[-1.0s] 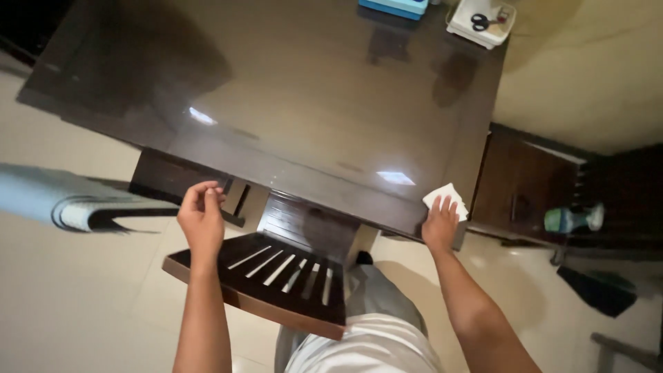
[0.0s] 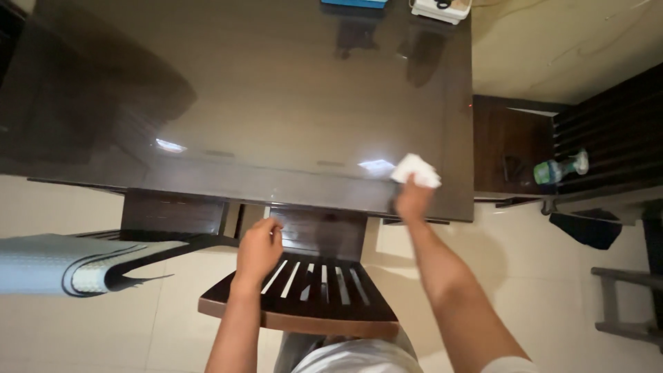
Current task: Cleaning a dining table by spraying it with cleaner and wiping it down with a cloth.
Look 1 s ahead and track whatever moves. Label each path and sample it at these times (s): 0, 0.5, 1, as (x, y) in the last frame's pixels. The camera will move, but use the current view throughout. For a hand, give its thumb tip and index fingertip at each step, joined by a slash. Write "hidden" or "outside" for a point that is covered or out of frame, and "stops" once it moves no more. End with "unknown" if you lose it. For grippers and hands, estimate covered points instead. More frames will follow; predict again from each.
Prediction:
white wiping cloth: (415, 172) (371, 203) (465, 189)
right hand: (407, 187)/(414, 172) (394, 219)/(374, 206) (457, 206)/(461, 191)

